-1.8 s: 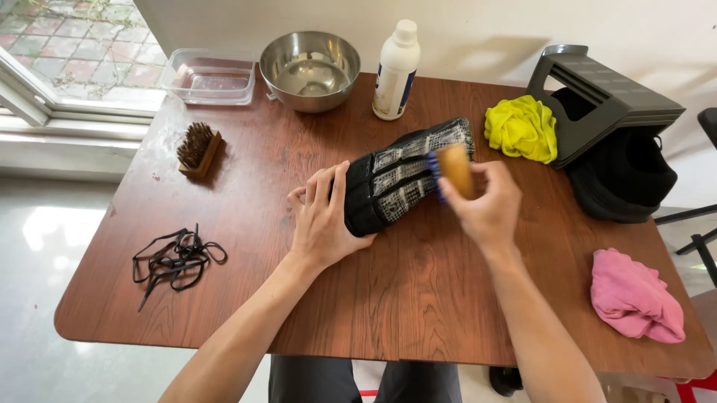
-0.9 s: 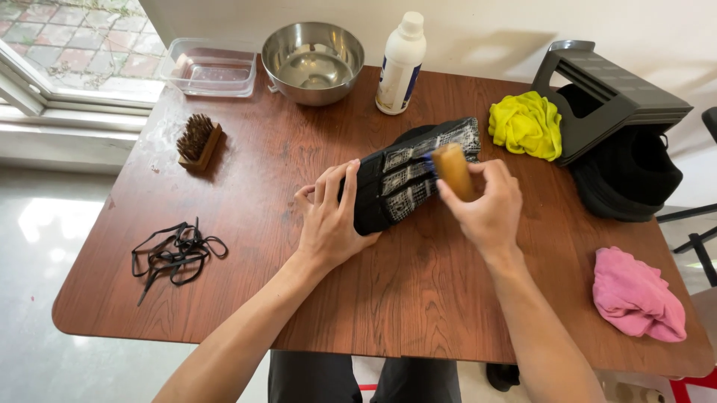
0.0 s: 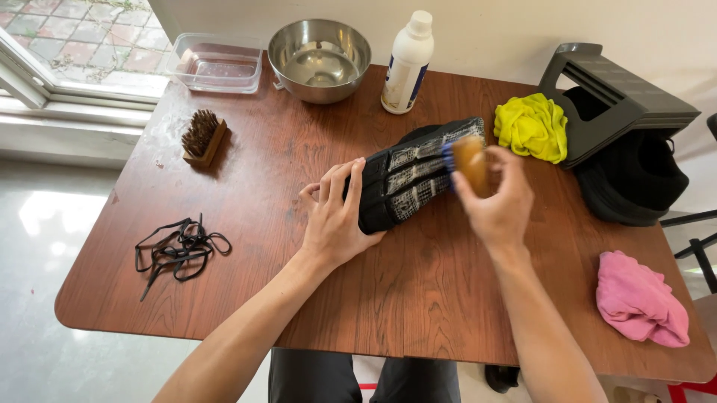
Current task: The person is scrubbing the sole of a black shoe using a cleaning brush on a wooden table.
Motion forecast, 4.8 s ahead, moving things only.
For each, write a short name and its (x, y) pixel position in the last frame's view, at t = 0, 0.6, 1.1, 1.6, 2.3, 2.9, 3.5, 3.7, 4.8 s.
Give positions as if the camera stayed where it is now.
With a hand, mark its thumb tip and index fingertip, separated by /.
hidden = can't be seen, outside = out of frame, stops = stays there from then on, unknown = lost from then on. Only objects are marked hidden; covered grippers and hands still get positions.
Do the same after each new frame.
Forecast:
wooden brush with blue bristles: (467, 165) (452, 168) (444, 168) (413, 196) (443, 169) (410, 192) (425, 175) (439, 172) (481, 157)
right hand: (454, 175)/(486, 150) (444, 180)/(463, 154) (437, 183)/(454, 149) (421, 217)/(419, 182) (432, 191)/(452, 157) (401, 212)/(418, 175) (417, 192)/(441, 160) (430, 189)/(455, 157) (471, 169)/(500, 142)

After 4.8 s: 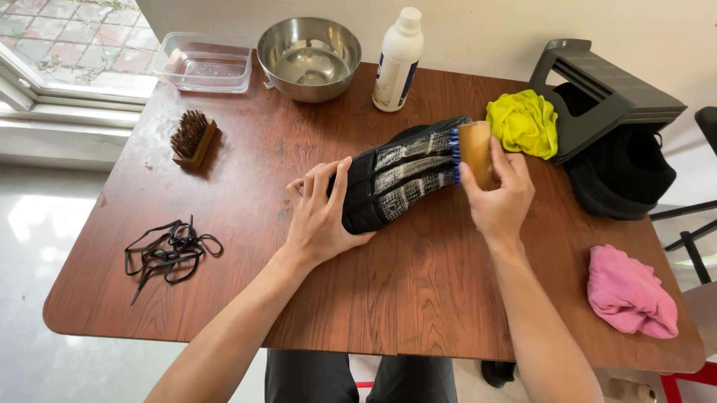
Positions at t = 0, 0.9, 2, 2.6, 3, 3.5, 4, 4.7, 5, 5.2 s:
wooden brush with blue bristles: (473, 154) (429, 182) (427, 213) (439, 180) (401, 166) (382, 178) (398, 172) (469, 154) (432, 163) (489, 147)
black shoe with soapy treaded sole: (406, 175) (400, 173) (399, 171) (394, 166) (391, 168) (401, 158) (411, 161) (409, 176) stops
left hand: (368, 227)/(349, 157) (370, 231)/(349, 160) (369, 229)/(344, 157) (368, 227)/(333, 150) (368, 227)/(335, 151) (368, 230)/(340, 154) (371, 228)/(348, 157) (374, 229)/(361, 164) stops
right hand: (462, 166)/(491, 139) (421, 203)/(434, 163) (427, 233)/(431, 197) (435, 198)/(448, 155) (396, 184)/(403, 144) (377, 195)/(388, 157) (389, 190)/(404, 153) (460, 167)/(486, 136) (422, 179)/(443, 146) (480, 159)/(508, 128)

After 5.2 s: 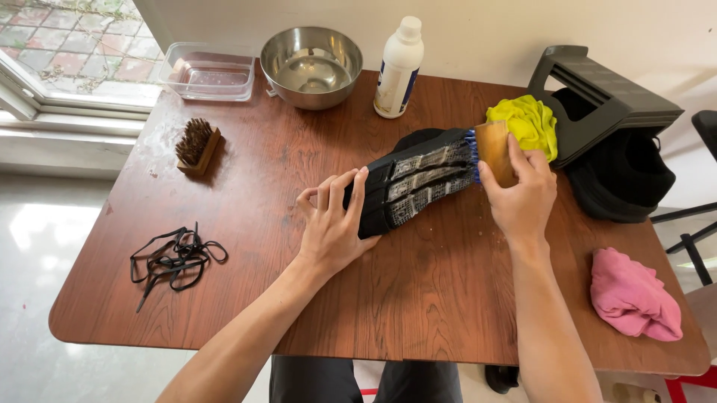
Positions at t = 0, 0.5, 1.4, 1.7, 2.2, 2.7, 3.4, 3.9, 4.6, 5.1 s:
wooden brush with blue bristles: (491, 153) (474, 154) (484, 153) (478, 156) (497, 149) (477, 154) (471, 141) (507, 124) (483, 143) (484, 144)
black shoe with soapy treaded sole: (414, 181) (410, 181) (408, 178) (406, 178) (411, 176) (405, 177) (405, 176) (405, 174) (391, 176) (394, 175)
left hand: (375, 231)/(366, 170) (375, 227)/(360, 168) (357, 226)/(349, 162) (358, 226)/(348, 162) (358, 225)/(345, 161) (359, 226)/(346, 160) (359, 225)/(345, 161) (359, 229)/(343, 159) (339, 227)/(324, 152) (342, 228)/(324, 155)
right hand: (482, 165)/(509, 135) (466, 166)/(489, 137) (476, 169)/(504, 137) (470, 173)/(498, 140) (488, 161)/(520, 134) (471, 167)/(499, 136) (465, 155)/(489, 122) (501, 132)/(530, 110) (479, 149)/(504, 125) (482, 151)/(505, 130)

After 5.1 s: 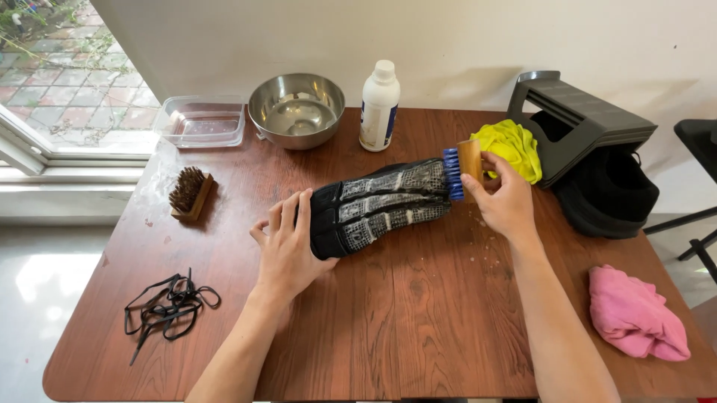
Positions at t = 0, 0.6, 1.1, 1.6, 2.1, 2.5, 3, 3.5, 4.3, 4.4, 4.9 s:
wooden brush with blue bristles: (464, 169) (469, 171) (462, 171) (423, 183) (422, 182) (467, 175) (478, 165) (461, 185) (468, 185) (457, 187) (462, 185)
left hand: (331, 261)/(308, 192) (332, 263)/(308, 193) (331, 261)/(307, 191) (333, 257)/(309, 191) (332, 258)/(309, 191) (333, 259)/(307, 191) (316, 261)/(295, 188) stops
right hand: (462, 176)/(483, 154) (469, 178)/(489, 156) (450, 186)/(476, 159) (410, 197)/(432, 169) (409, 191)/(434, 166) (462, 180)/(483, 162) (478, 171)/(494, 150) (459, 191)/(472, 169) (466, 190)/(481, 173) (457, 195)/(473, 172) (460, 196)/(475, 170)

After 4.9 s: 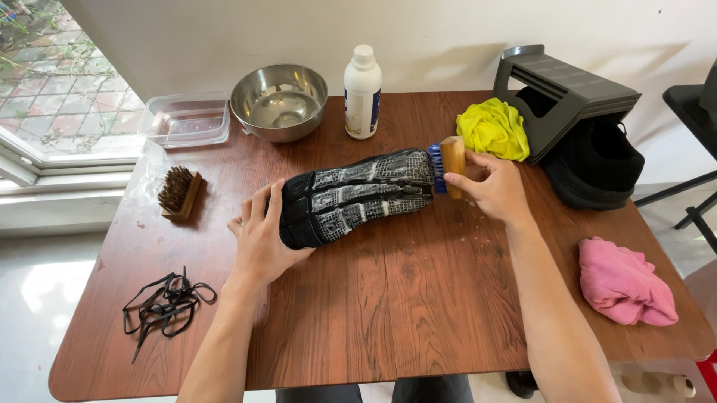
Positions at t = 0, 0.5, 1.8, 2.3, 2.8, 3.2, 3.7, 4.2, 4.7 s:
wooden brush with blue bristles: (448, 167) (448, 164) (427, 161) (418, 187) (432, 174) (420, 185) (431, 181) (445, 169) (388, 193)
black shoe with soapy treaded sole: (355, 197) (356, 198) (377, 200) (379, 197) stops
left hand: (312, 251)/(282, 181) (312, 253)/(282, 182) (353, 254)/(319, 190) stops
right hand: (446, 177)/(460, 151) (445, 173)/(464, 151) (415, 170)/(440, 142) (411, 198)/(425, 169) (423, 189)/(447, 161) (414, 199)/(429, 174) (424, 195)/(438, 169) (444, 188)/(452, 156) (385, 211)/(391, 178)

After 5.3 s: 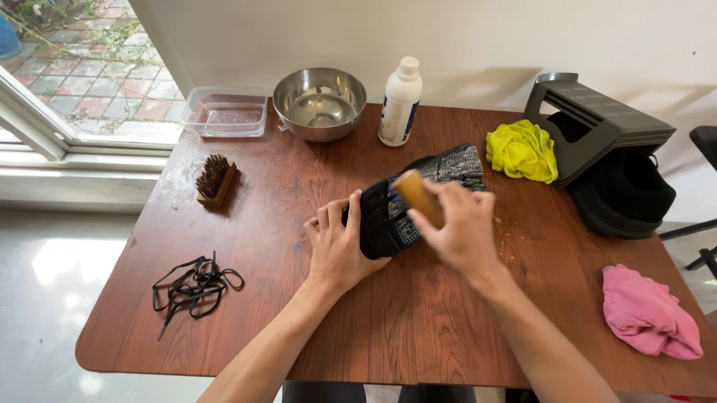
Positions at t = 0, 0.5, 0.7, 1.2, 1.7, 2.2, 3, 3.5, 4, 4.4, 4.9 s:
wooden brush with blue bristles: (418, 199) (395, 216) (417, 200) (424, 192) (433, 224) (403, 204) (406, 220) (425, 195) (390, 213) (392, 205) (429, 196)
right hand: (409, 212)/(423, 185) (387, 234)/(400, 202) (409, 215)/(423, 189) (414, 204)/(431, 179) (424, 239)/(437, 209) (395, 218)/(411, 190) (407, 238)/(408, 203) (419, 208)/(429, 179) (391, 229)/(394, 195) (388, 225)/(392, 191) (418, 209)/(433, 189)

